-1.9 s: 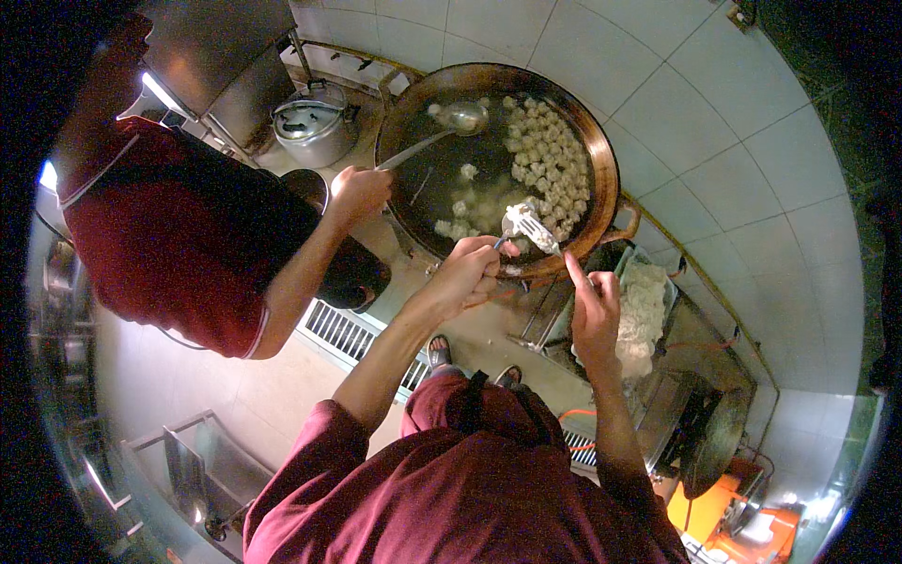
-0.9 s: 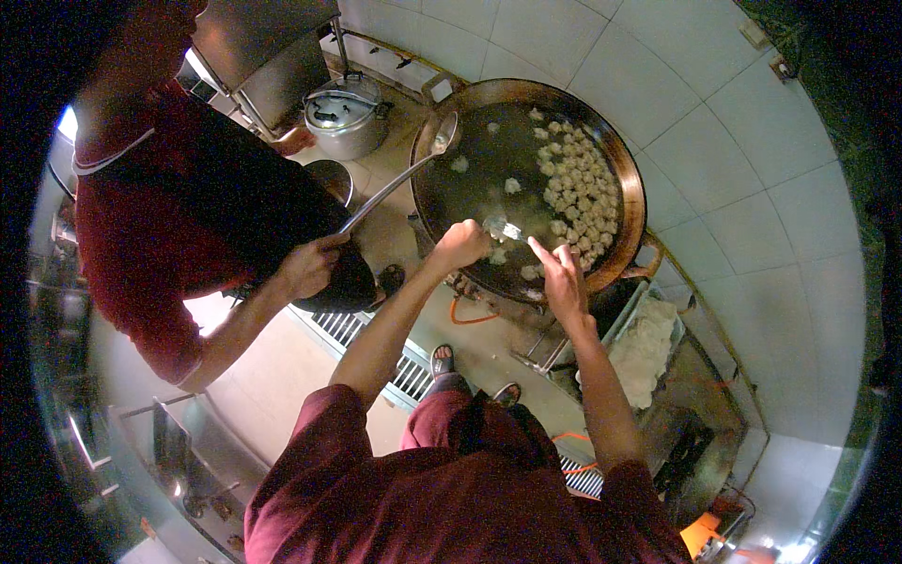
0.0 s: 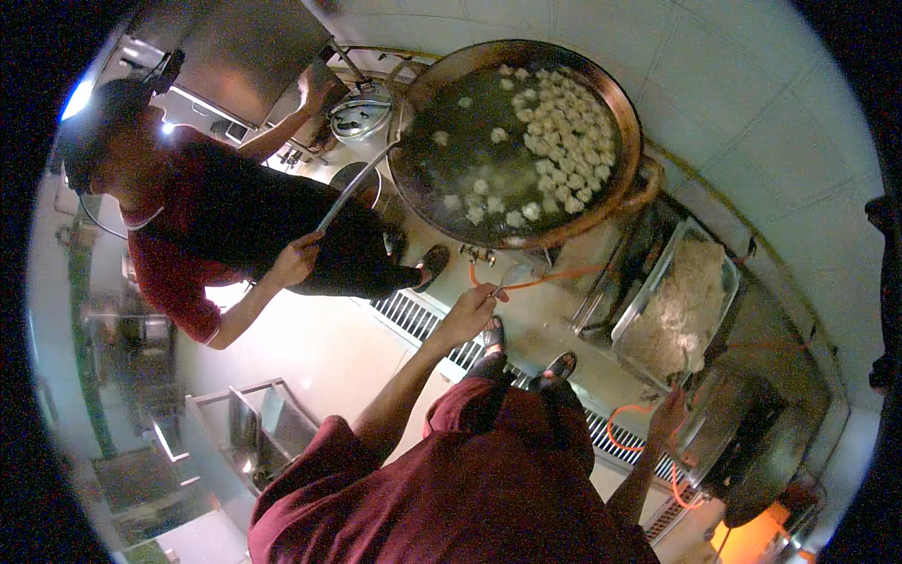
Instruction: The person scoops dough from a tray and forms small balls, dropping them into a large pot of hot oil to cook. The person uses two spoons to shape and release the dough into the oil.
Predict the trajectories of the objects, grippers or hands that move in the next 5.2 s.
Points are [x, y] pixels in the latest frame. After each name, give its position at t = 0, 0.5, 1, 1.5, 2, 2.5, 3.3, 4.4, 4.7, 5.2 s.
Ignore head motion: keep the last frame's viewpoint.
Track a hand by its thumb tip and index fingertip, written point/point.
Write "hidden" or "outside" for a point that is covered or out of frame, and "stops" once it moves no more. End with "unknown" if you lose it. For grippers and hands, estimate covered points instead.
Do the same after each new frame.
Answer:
metal spoon: [505, 286] [523, 312] [516, 351] [485, 377] [492, 377] [511, 373] [496, 372] [504, 361] [566, 350] [574, 341]
metal fork: [684, 376] [687, 361] [661, 381] [643, 369] [651, 370] [629, 355] [662, 356] [643, 363] [657, 346] [624, 315]
small dough ball: hidden hidden hidden hidden hidden hidden hidden [634, 349] [650, 321] [609, 294]
left hand: [493, 299]/[500, 301] [515, 331]/[523, 329] [508, 363]/[513, 369] [479, 387]/[485, 389] [487, 389]/[493, 393] [503, 388]/[511, 388] [491, 385]/[498, 388] [499, 375]/[505, 380] [554, 368]/[565, 370] [554, 358]/[579, 360]
right hand: [673, 390]/[679, 383] [677, 371]/[681, 365] [653, 393]/[658, 383] [642, 379]/[649, 365] [649, 379]/[654, 362] [632, 361]/[628, 358] [660, 372]/[666, 358] [649, 369]/[645, 359] [661, 377]/[665, 354] [621, 348]/[629, 321]

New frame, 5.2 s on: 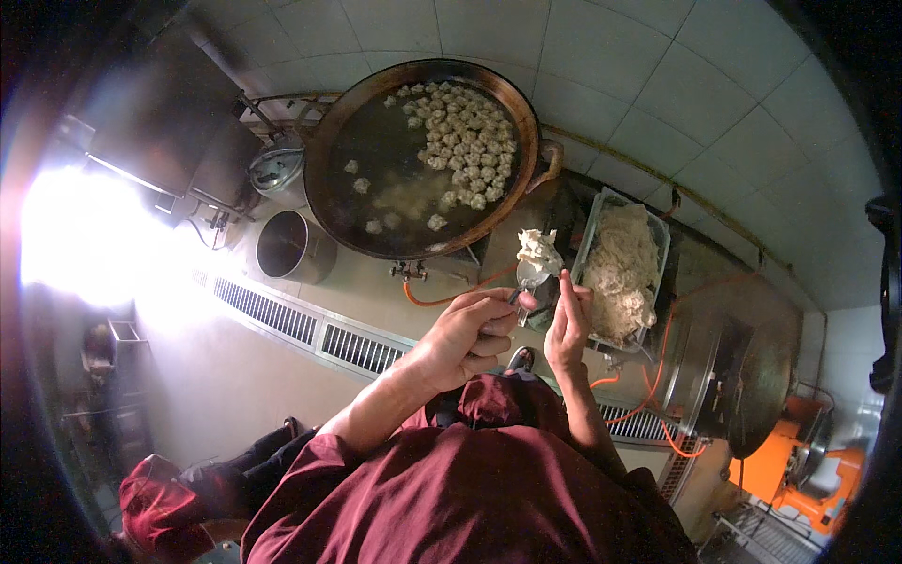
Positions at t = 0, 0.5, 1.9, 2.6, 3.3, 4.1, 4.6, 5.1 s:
metal spoon: [519, 288] [480, 275] [372, 225] [375, 201] [358, 202] [429, 260] [469, 313] [474, 323]
metal fork: [557, 268] [548, 268] [427, 213] [404, 196] [432, 205] [632, 337] [622, 339] [625, 343]
small dough ball: [537, 250] [498, 235] [387, 202] [384, 195] hidden hidden hidden hidden
left hand: [507, 305]/[527, 302] [471, 290]/[491, 285] [365, 238]/[383, 236] [370, 210]/[381, 214] [350, 216]/[357, 216] [421, 275]/[429, 278] [469, 328]/[474, 330] [476, 336]/[478, 339]
right hand: [563, 297]/[562, 270] [561, 299]/[557, 272] [451, 240]/[437, 216] [440, 214]/[409, 195] [454, 232]/[440, 207] [633, 348]/[633, 339] [628, 341]/[623, 349] [626, 353]/[625, 356]

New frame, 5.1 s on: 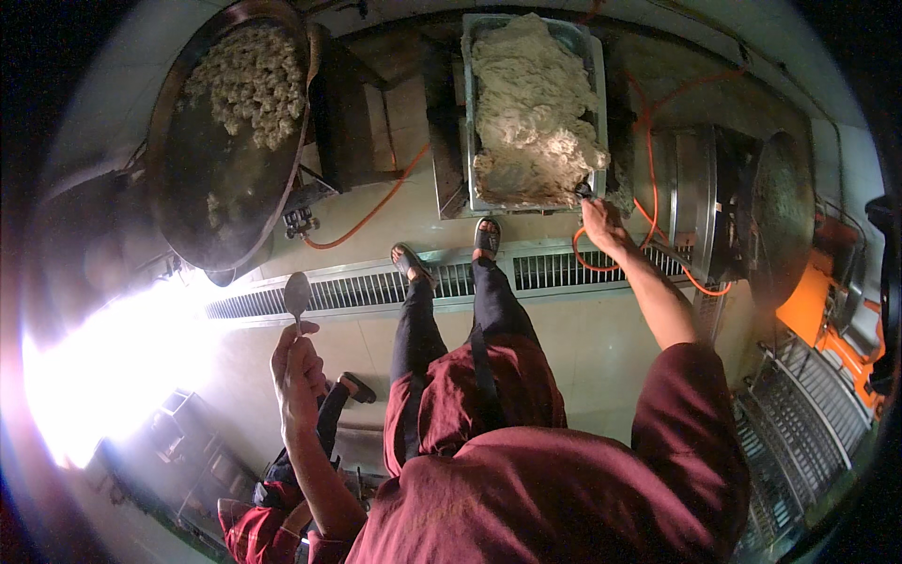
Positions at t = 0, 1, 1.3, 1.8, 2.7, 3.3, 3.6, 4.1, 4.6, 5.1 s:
metal spoon: [297, 317] [297, 339] [233, 345] [189, 331] [310, 300] [327, 305] [301, 319] [218, 335] [195, 291] [223, 228]
metal fork: [581, 195] [374, 251] [334, 255] [277, 261] [530, 214] [551, 235] [433, 263] [264, 278] [208, 259] [220, 223]
small dough ball: hidden [306, 256] [251, 269] [194, 270] [313, 266] [330, 269] [295, 275] [214, 289] [187, 268] [217, 227]
left hand: [302, 334]/[314, 328] [294, 362]/[313, 349] [234, 361]/[244, 353] [192, 341]/[194, 337] [303, 324]/[322, 315] [326, 331]/[346, 321] [297, 345]/[316, 330] [223, 352]/[233, 345] [198, 309]/[212, 301] [223, 243]/[234, 236]
right hand: [586, 207]/[587, 211] [405, 287]/[378, 257] [365, 289]/[338, 264] [314, 295]/[278, 275] [535, 249]/[537, 222] [558, 248]/[558, 244] [474, 283]/[437, 267] [311, 304]/[268, 289] [241, 292]/[215, 269] [254, 231]/[218, 228]

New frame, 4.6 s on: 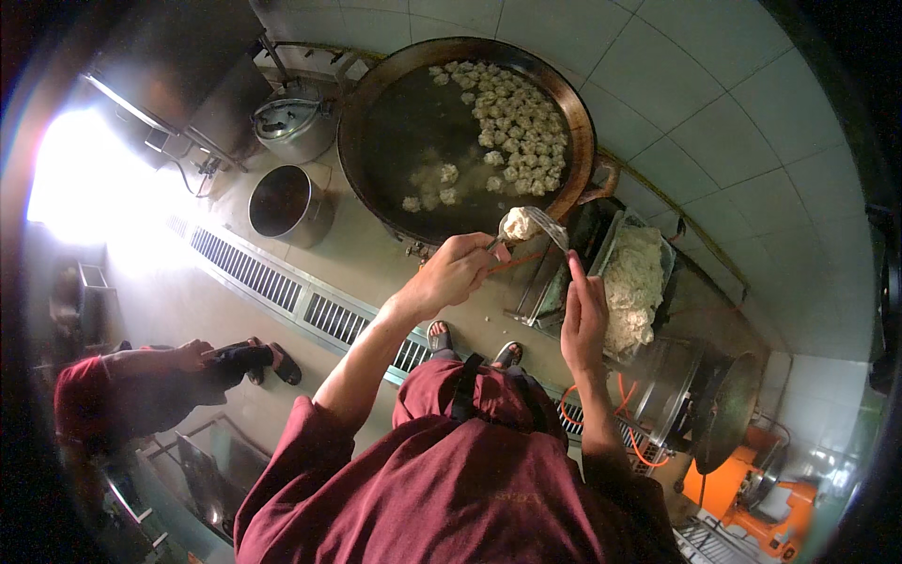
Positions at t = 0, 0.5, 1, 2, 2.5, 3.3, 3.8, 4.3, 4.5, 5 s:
metal spoon: [499, 241] [465, 210] [406, 169] [515, 294] [522, 302] [519, 305] [569, 297] [647, 324] [637, 320] [637, 302]
metal fork: [562, 243] [512, 214] [527, 204] [621, 356] [625, 351] [608, 350] [646, 326] [651, 320] [641, 327] [650, 316]
small dough ball: [520, 223] [482, 207] hidden hidden hidden hidden hidden hidden hidden hidden
small dough ball: hidden hidden hidden hidden [618, 345] [600, 343] [640, 306] [652, 295] [641, 298] [648, 286]
left hand: [486, 256]/[501, 262] [460, 220]/[459, 223] [399, 192]/[405, 188] [513, 307]/[514, 309] [520, 317]/[522, 318] [516, 320]/[519, 321] [564, 313]/[567, 313] [636, 330]/[647, 335] [626, 325]/[639, 332] [629, 314]/[635, 319]
right hand: [573, 287]/[569, 256] [539, 248]/[524, 219] [539, 237]/[537, 213] [623, 371]/[623, 361] [625, 360]/[625, 356] [612, 362]/[611, 356] [650, 348]/[650, 334] [643, 344]/[657, 323] [635, 349]/[647, 329] [650, 353]/[659, 329]

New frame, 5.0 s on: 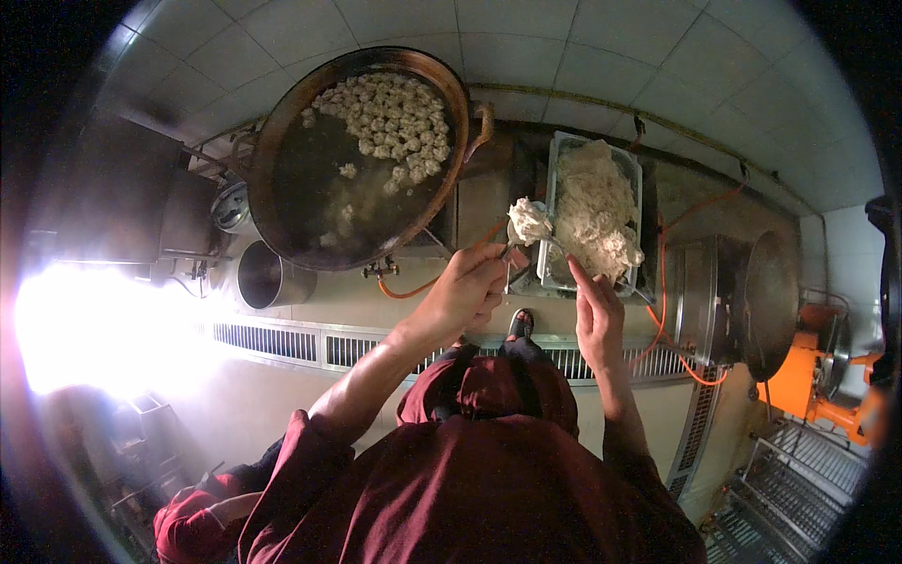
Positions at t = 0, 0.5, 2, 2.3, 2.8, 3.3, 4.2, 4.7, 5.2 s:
metal spoon: [510, 247] [525, 251] [503, 272] [460, 272] [398, 264] [373, 249] [347, 227] [286, 237] [372, 274]
metal fork: [560, 250] [592, 274] [592, 283] [528, 261] [476, 237] [442, 233] [364, 220] [414, 200] [619, 293]
small dough ball: [528, 220] [538, 235] [513, 246] [475, 240] [411, 223] [383, 219] [348, 223] hidden hidden
left hand: [502, 266]/[519, 267] [520, 268]/[532, 272] [493, 292]/[508, 284] [450, 294]/[472, 287] [394, 281]/[410, 273] [371, 267]/[389, 263] [346, 239]/[350, 238] [287, 255]/[295, 246] [368, 291]/[382, 287]
right hand: [582, 291]/[574, 261] [610, 303]/[599, 285] [607, 312]/[603, 290] [557, 290]/[541, 265] [504, 277]/[485, 249] [469, 276]/[451, 244] [410, 229]/[372, 218] [439, 233]/[431, 209] [624, 309]/[625, 300]

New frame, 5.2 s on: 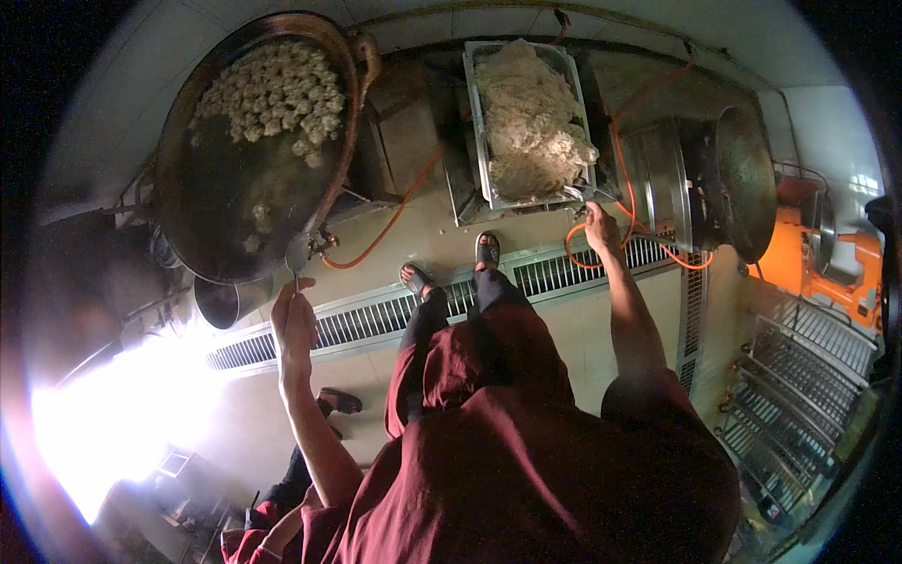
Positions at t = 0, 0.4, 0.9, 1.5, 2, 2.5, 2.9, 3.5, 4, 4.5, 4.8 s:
metal spoon: [296, 274] [348, 292] [363, 288] [375, 284] [373, 286] [368, 289] [411, 243] [386, 255] [349, 257] [369, 256] [350, 243]
metal fork: [581, 197] [566, 183] [572, 186] [557, 194] [551, 198] [537, 200] [510, 180] [458, 198] [442, 195] [457, 188] [432, 180]
small dough ball: hidden hidden hidden [542, 196] [536, 193] [523, 197] [483, 162] [399, 189] [358, 194] [375, 190] [358, 189]
left hand: [297, 294]/[312, 283] [350, 309]/[362, 300] [367, 306]/[378, 298] [378, 303]/[390, 295] [378, 303]/[389, 295] [372, 307]/[383, 298] [410, 265]/[425, 255] [379, 286]/[404, 264] [346, 282]/[369, 262] [357, 281]/[381, 260] [350, 269]/[377, 258]
right hand: [591, 214]/[589, 204] [575, 198]/[570, 181] [582, 201]/[575, 186] [569, 197]/[560, 192] [559, 203]/[557, 197] [548, 211]/[546, 206] [538, 204]/[525, 185] [482, 234]/[466, 206] [481, 229]/[458, 204] [483, 221]/[466, 195] [476, 211]/[448, 186]

